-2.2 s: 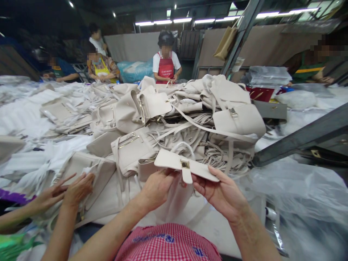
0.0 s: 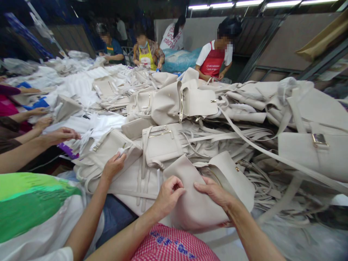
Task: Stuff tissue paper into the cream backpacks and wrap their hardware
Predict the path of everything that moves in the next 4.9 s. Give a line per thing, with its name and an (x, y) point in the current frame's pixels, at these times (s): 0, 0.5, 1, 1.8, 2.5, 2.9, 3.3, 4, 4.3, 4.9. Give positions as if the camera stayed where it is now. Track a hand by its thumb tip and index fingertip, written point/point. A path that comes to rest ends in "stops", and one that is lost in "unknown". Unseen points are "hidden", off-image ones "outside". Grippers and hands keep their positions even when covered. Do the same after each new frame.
cream backpack with gold buckle: (204, 194) (203, 196) (205, 197) (205, 197) (204, 195) (205, 192) (207, 194) (212, 195) (216, 203) (214, 201)
left hand: (183, 191)/(181, 191) (183, 192)/(181, 193) (180, 214)/(176, 220) (193, 191)/(195, 193) (218, 201)/(222, 198) (221, 206)/(225, 209) (217, 215)/(231, 219) (229, 238)/(229, 242) (233, 240)/(236, 243) (231, 238)/(231, 247)
right hand: (193, 184)/(189, 183) (193, 186)/(189, 183) (194, 185)/(190, 182) (243, 225)/(239, 215) (238, 228)/(229, 225) (234, 225)/(223, 222) (233, 231)/(218, 221) (241, 241)/(229, 241) (245, 241)/(233, 244) (234, 244)/(230, 241)

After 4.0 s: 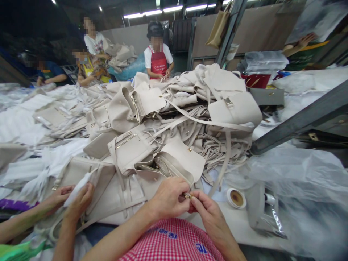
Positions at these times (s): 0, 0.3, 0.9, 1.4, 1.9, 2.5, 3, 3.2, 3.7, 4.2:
left hand: (187, 200)/(186, 202) (188, 199)/(191, 200) (184, 198)/(186, 205) (183, 202)/(185, 205) (179, 209)/(183, 210) (182, 205)/(184, 207) (186, 193)/(184, 194) (185, 191)/(182, 191) (183, 191)/(181, 189) (183, 187)/(181, 194)
right hand: (191, 196)/(187, 202) (191, 195)/(189, 202) (188, 201)/(187, 201) (187, 203)/(189, 204) (184, 211)/(188, 214) (187, 204)/(189, 209) (190, 197)/(187, 200) (189, 197)/(185, 199) (197, 197)/(196, 200) (211, 207)/(205, 202)

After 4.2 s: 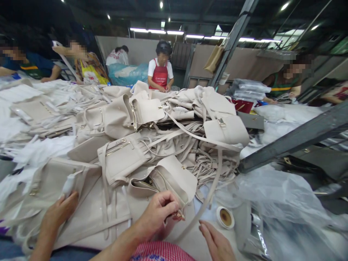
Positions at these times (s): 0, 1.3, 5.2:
left hand: (181, 206)/(178, 213) (142, 226)/(155, 214) (154, 221)/(155, 221)
right hand: (203, 228)/(197, 222) (188, 186)/(178, 177) (173, 201)/(182, 182)

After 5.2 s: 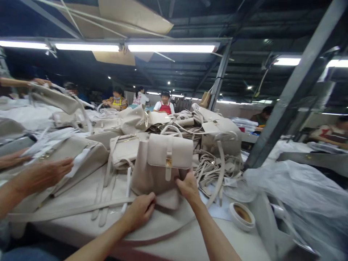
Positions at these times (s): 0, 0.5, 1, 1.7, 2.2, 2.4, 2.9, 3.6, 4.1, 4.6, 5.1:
cream backpack with gold buckle: (163, 170) (163, 176) (180, 181) (175, 175) (174, 173) (176, 171) (175, 172) (172, 185) (174, 190) (174, 192) (173, 194)
left hand: (152, 205)/(153, 208) (154, 146)/(153, 143) (177, 148)/(171, 146) (170, 148)/(165, 147) (179, 137)/(173, 141) (178, 137)/(173, 142) (177, 136)/(171, 144) (179, 138)/(172, 148) (180, 140)/(180, 143) (184, 145)/(187, 149) (181, 158)/(187, 160)
right hand: (176, 177)/(186, 158) (182, 190)/(183, 177) (194, 188)/(191, 182) (242, 185)/(236, 184) (233, 174)/(234, 176) (234, 168)/(228, 165) (227, 163)/(230, 168) (204, 164)/(199, 159) (180, 148)/(191, 149) (181, 173)/(182, 168) (182, 173)/(182, 171)

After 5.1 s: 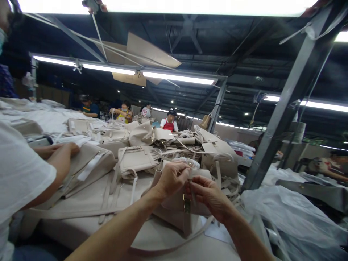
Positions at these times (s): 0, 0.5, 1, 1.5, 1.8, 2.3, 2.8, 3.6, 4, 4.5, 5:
cream backpack with gold buckle: (181, 199) (182, 201) (179, 201) (179, 200) (177, 200) (177, 200) (178, 201) (178, 197) (179, 195) (180, 191) (180, 189)
left hand: (188, 170)/(193, 173) (190, 180)/(189, 179) (190, 185)/(187, 183) (187, 186)/(185, 181) (190, 186)/(189, 184) (191, 194)/(189, 186) (181, 194)/(180, 185) (185, 184)/(186, 188) (185, 185)/(182, 189) (187, 189)/(185, 195) (182, 183)/(182, 191)
right hand: (189, 182)/(188, 182) (190, 182)/(188, 177) (187, 181)/(191, 169) (190, 182)/(196, 178) (190, 183)/(192, 175) (186, 186)/(190, 175) (187, 191)/(190, 176) (178, 197)/(188, 194) (176, 222)/(177, 219) (193, 225)/(188, 225) (238, 236)/(234, 234)

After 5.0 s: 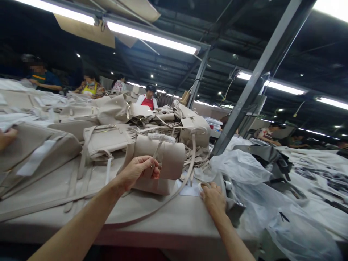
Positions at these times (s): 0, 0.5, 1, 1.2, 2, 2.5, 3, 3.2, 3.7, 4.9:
cream backpack with gold buckle: (155, 165) (155, 164) (154, 165) (154, 164) (150, 165) (147, 166) (147, 169) (146, 169) (150, 170) (150, 172)
white tissue paper sheet: (189, 188) (186, 187) (186, 185) (186, 191) (177, 182) (152, 188) (169, 182) (153, 186) (143, 194) (131, 169)
left hand: (157, 159)/(157, 167) (156, 158)/(157, 166) (156, 157)/(156, 165) (156, 157)/(157, 164) (159, 162)/(159, 170) (158, 163)/(158, 173) (158, 163)/(158, 173) (157, 163)/(153, 173) (152, 160)/(149, 169) (152, 158)/(146, 168)
right hand: (204, 191)/(202, 190) (189, 195)/(189, 187) (188, 194)/(189, 199) (190, 193)/(191, 200) (163, 189)/(158, 191) (187, 182)/(182, 182) (174, 179)/(177, 172) (186, 180)/(175, 176) (163, 172)/(162, 173) (153, 160)/(152, 161)

